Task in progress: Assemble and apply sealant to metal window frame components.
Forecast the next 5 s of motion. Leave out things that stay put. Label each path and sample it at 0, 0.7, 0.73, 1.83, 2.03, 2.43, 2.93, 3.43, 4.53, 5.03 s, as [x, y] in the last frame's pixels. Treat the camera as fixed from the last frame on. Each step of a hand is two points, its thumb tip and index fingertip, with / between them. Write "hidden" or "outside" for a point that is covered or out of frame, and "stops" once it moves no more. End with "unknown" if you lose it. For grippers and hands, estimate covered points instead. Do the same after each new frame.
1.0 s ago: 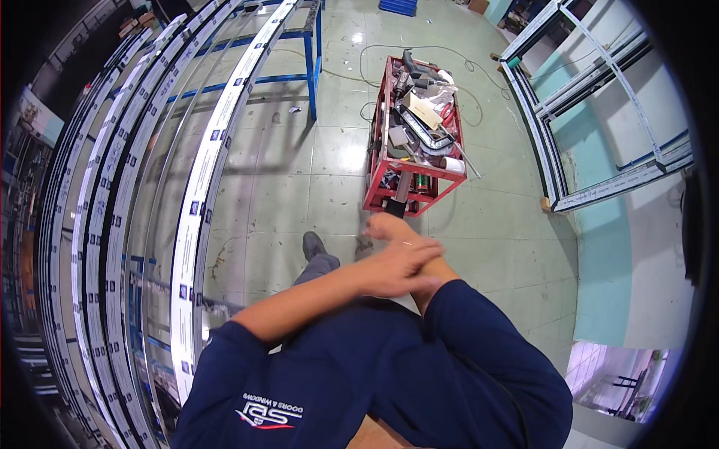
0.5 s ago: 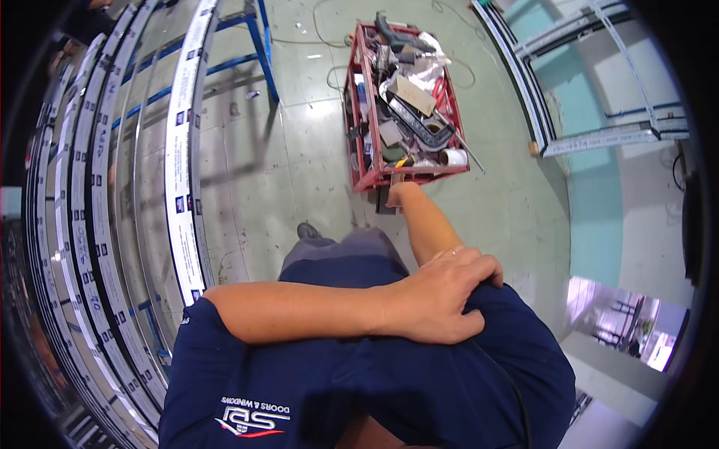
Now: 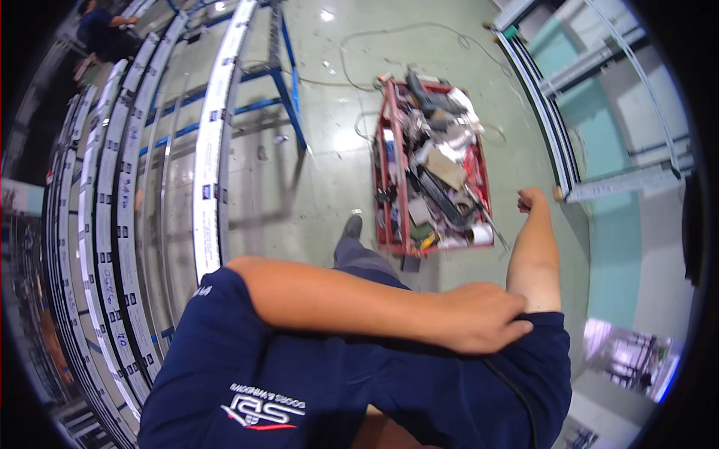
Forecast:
left hand: [527, 333]/[509, 320] [517, 203]/[517, 181] [501, 189]/[506, 171] [346, 165]/[342, 161] [340, 161]/[340, 153] [413, 244]/[411, 227] [424, 336]/[428, 325] [448, 388]/[450, 382] outside/[409, 447] [409, 447]/[410, 443]
right hand: [512, 191]/[511, 199] [517, 103]/[517, 111] [520, 98]/[519, 106] [343, 245]/[342, 256] [343, 271]/[341, 278] [353, 372]/[351, 372] [359, 405]/[355, 402] outside outside outside

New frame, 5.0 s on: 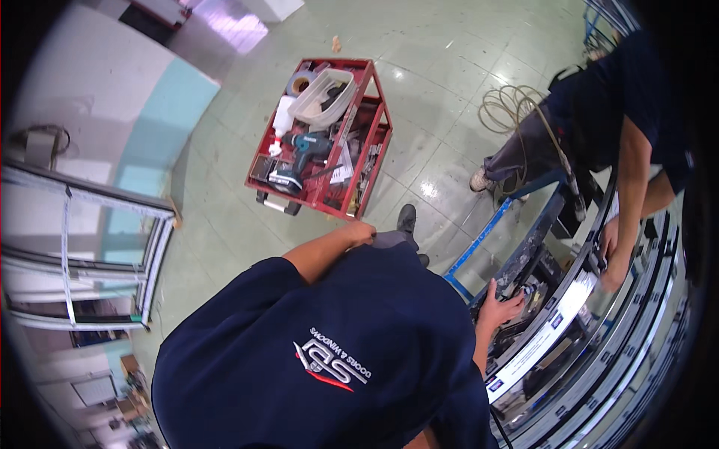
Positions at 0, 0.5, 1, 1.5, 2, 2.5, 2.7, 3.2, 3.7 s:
left hand: [369, 243]/[372, 237] [360, 252]/[358, 253] [381, 257]/[386, 250] [339, 210]/[343, 202] [429, 242]/[432, 233] [367, 372]/[375, 372] [325, 372]/[334, 374] outside outside
right hand: [493, 281]/[526, 289] [494, 285]/[524, 290] [494, 283]/[525, 295] [465, 311]/[491, 319] [388, 319]/[394, 326] [314, 326]/[309, 317] [293, 338]/[292, 323] outside outside

